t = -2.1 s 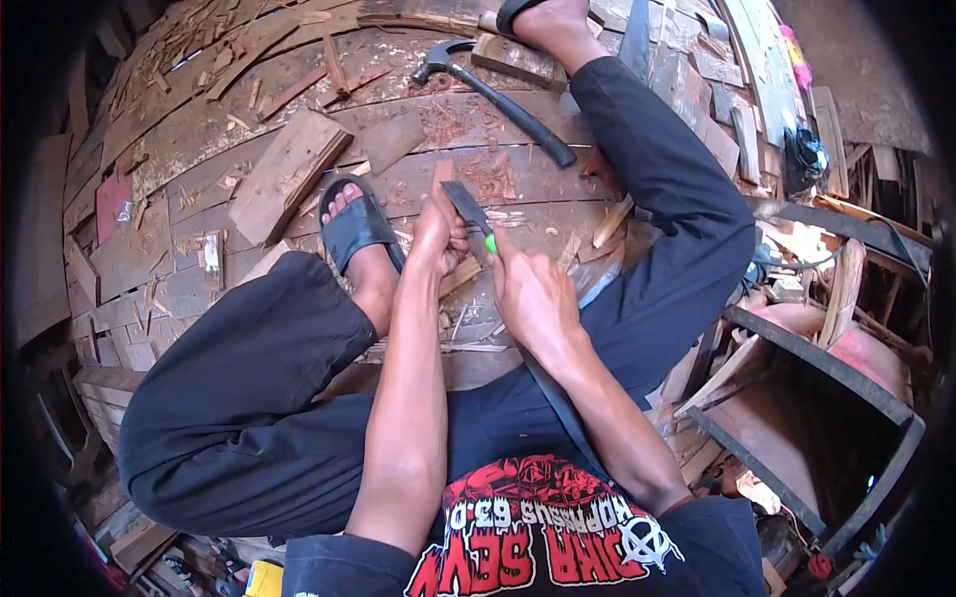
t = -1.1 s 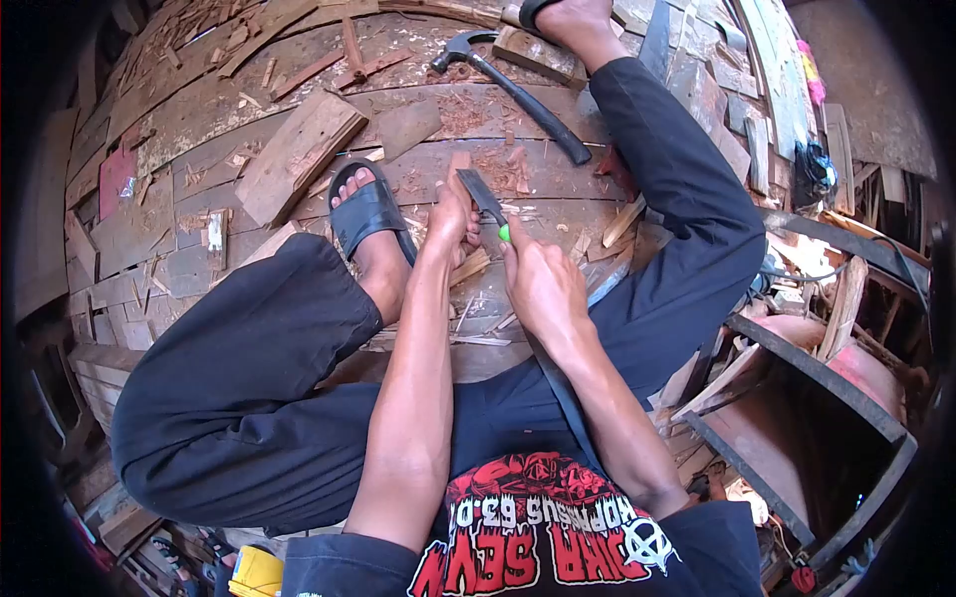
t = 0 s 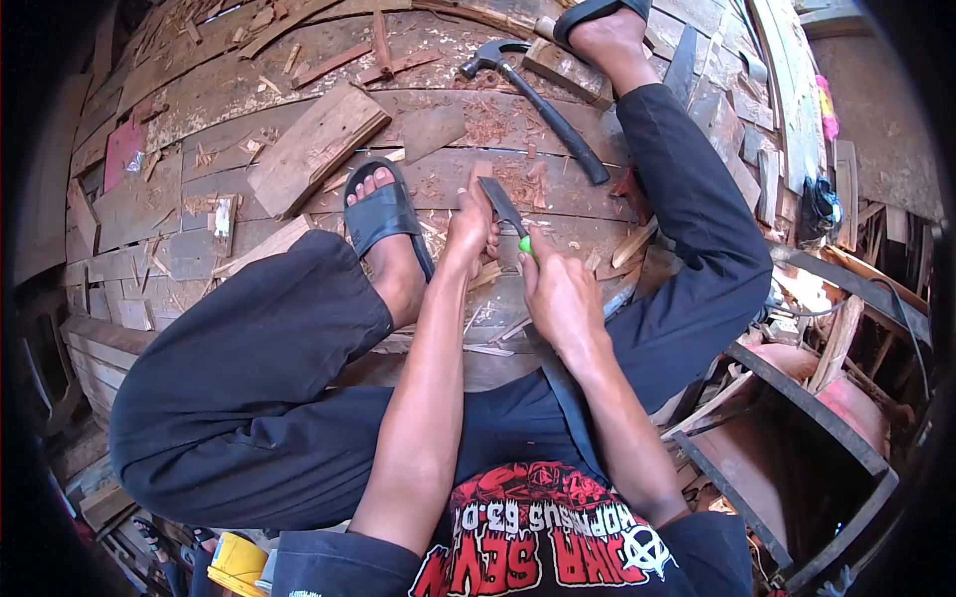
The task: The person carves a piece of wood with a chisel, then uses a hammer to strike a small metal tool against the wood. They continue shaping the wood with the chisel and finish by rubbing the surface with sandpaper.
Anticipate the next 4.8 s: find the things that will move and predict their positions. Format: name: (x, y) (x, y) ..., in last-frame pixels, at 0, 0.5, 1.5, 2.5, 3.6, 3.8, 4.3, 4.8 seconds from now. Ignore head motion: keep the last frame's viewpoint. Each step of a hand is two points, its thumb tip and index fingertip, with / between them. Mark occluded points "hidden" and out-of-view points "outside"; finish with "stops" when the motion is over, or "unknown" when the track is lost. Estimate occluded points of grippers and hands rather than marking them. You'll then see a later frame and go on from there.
green-handled chisel: (520, 230) (521, 237) (527, 241) (523, 235) (532, 245) (532, 245) (518, 232) (529, 247)
small reddish wood piece: (480, 194) (479, 194) (483, 197) (485, 198) (489, 203) (490, 203) (485, 198) (499, 219)
left hand: (462, 186)/(493, 219) (457, 180)/(488, 213) (467, 187)/(497, 220) (464, 190)/(496, 222) (473, 194)/(502, 230) (472, 194)/(502, 231) (472, 197)/(502, 226) (482, 200)/(510, 217)

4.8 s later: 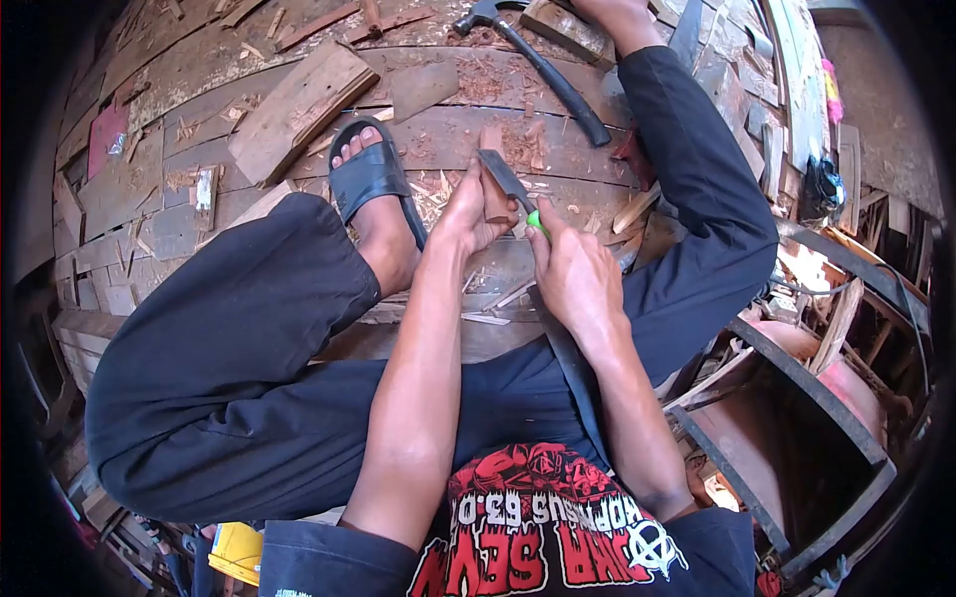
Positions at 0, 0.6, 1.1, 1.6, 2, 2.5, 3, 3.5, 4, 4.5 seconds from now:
green-handled chisel: (527, 206) (536, 180) (531, 208) (529, 214) (537, 219) (530, 214) (532, 205) (534, 209) (536, 181) (543, 213)
right hand: (538, 232)/(548, 204) (541, 198)/(549, 193) (540, 225)/(549, 213) (535, 235)/(544, 224) (545, 242)/(554, 220) (539, 239)/(549, 221) (540, 226)/(548, 209) (545, 232)/(552, 216) (545, 201)/(552, 199) (553, 233)/(560, 218)

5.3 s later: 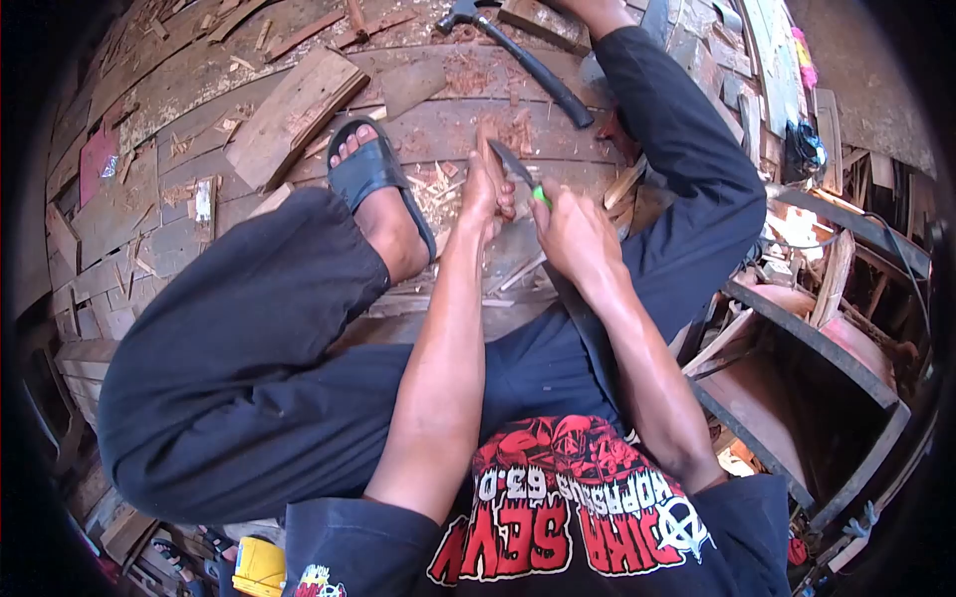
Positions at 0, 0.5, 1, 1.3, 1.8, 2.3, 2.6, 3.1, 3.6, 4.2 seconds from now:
green-handled chisel: (530, 182) (537, 175) (539, 173) (542, 185) (535, 180) (549, 175) (552, 180) (550, 189) (544, 189) (629, 88)
small reddish wood piece: (490, 164) (493, 162) (491, 159) (491, 163) (486, 171) (488, 161) (491, 169) (490, 157) (491, 157) (466, 100)
left hand: (471, 154)/(509, 165) (476, 145)/(509, 166) (474, 147)/(506, 169) (472, 148)/(505, 164) (463, 153)/(499, 185) (474, 142)/(496, 188) (483, 144)/(512, 180) (501, 173)/(487, 133) (504, 182)/(480, 147) (452, 97)/(474, 119)
right hand: (541, 203)/(550, 202) (547, 192)/(556, 192) (549, 189)/(553, 187) (551, 204)/(557, 202) (540, 203)/(545, 198) (561, 195)/(563, 190) (569, 199)/(568, 194) (559, 210)/(563, 197) (553, 209)/(560, 191) (637, 113)/(629, 108)

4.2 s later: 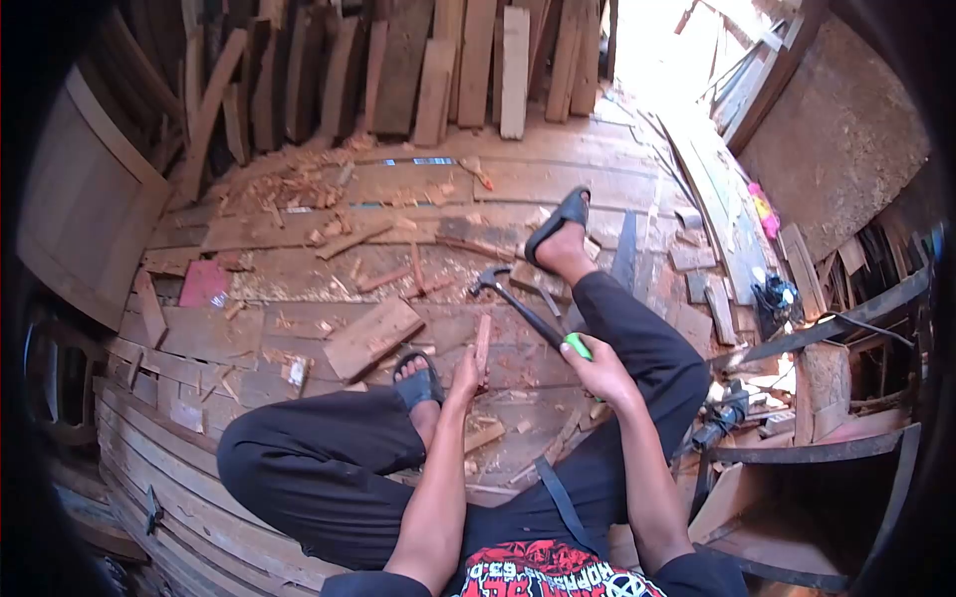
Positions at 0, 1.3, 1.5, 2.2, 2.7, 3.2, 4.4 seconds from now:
green-handled chisel: (565, 331) (734, 248) (628, 314) (499, 374) (492, 378) (487, 375) (483, 376)
small reddish wood piece: (482, 346) (451, 323) (469, 349) (476, 378) (469, 357) (472, 356) (460, 361)
left hand: (474, 344)/(488, 359) (438, 318)/(461, 319) (463, 345)/(480, 341) (471, 368)/(487, 371) (473, 369)/(485, 369) (487, 377)/(476, 360) (471, 379)/(456, 371)
right hand: (564, 347)/(571, 343) (743, 293)/(742, 262) (625, 335)/(630, 309) (506, 388)/(506, 368) (499, 392)/(499, 373) (492, 391)/(494, 380) (490, 386)/(490, 375)

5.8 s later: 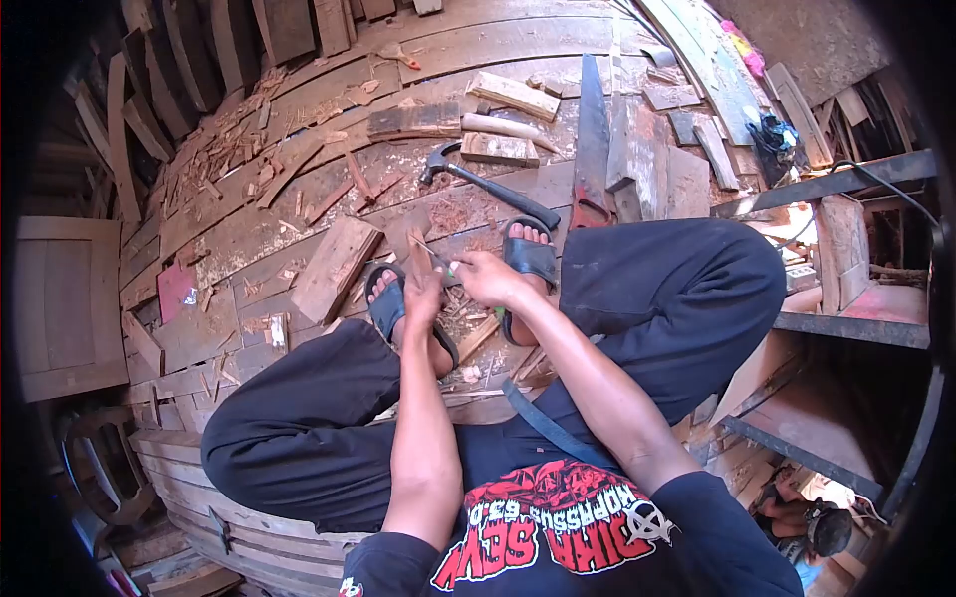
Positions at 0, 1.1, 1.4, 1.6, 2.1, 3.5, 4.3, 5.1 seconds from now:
green-handled chisel: (445, 264) (483, 201) (485, 215) (483, 226) (466, 273) (453, 280) (452, 271) (449, 260)
small reddish wood piece: (420, 257) (406, 228) (440, 252) (454, 258) (437, 268) stops
left hand: (442, 274)/(438, 274) (404, 224)/(394, 219) (429, 263)/(429, 257) (454, 273)/(462, 271) (423, 257)/(449, 267) (421, 266)/(447, 277) (423, 262)/(450, 271) (422, 263)/(451, 268)
right hand: (450, 268)/(452, 265) (479, 216)/(497, 225) (479, 231)/(498, 234) (487, 246)/(499, 238) (470, 284)/(468, 267) (470, 301)/(462, 285) (467, 294)/(461, 277) (459, 283)/(460, 273)

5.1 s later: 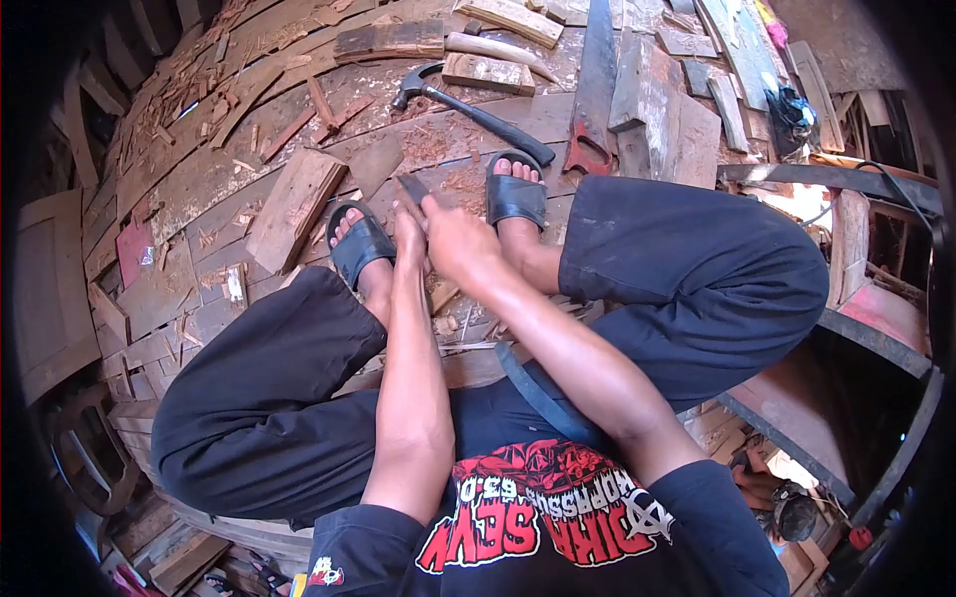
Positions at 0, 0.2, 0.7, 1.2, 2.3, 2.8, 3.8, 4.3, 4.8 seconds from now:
green-handled chisel: (424, 200) (424, 197) (425, 197) (411, 154) (537, 119) (561, 117) (611, 97) hidden hidden
small reddish wood piece: (406, 203) (404, 200) (407, 198) (415, 208) (384, 193) (373, 159) hidden (204, 308) (318, 283)
left hand: (392, 201)/(425, 206) (392, 202)/(426, 206) (393, 198)/(427, 198) (396, 204)/(423, 209) (378, 184)/(402, 199) (380, 149)/(394, 168) unknown
right hand: (435, 228)/(436, 215) (432, 227)/(436, 214) (428, 210)/(434, 199) (422, 158)/(437, 133) (533, 137)/(543, 140) (583, 119)/(570, 85) (632, 112)/(622, 99) (615, 173)/(613, 152) (598, 173)/(594, 155)

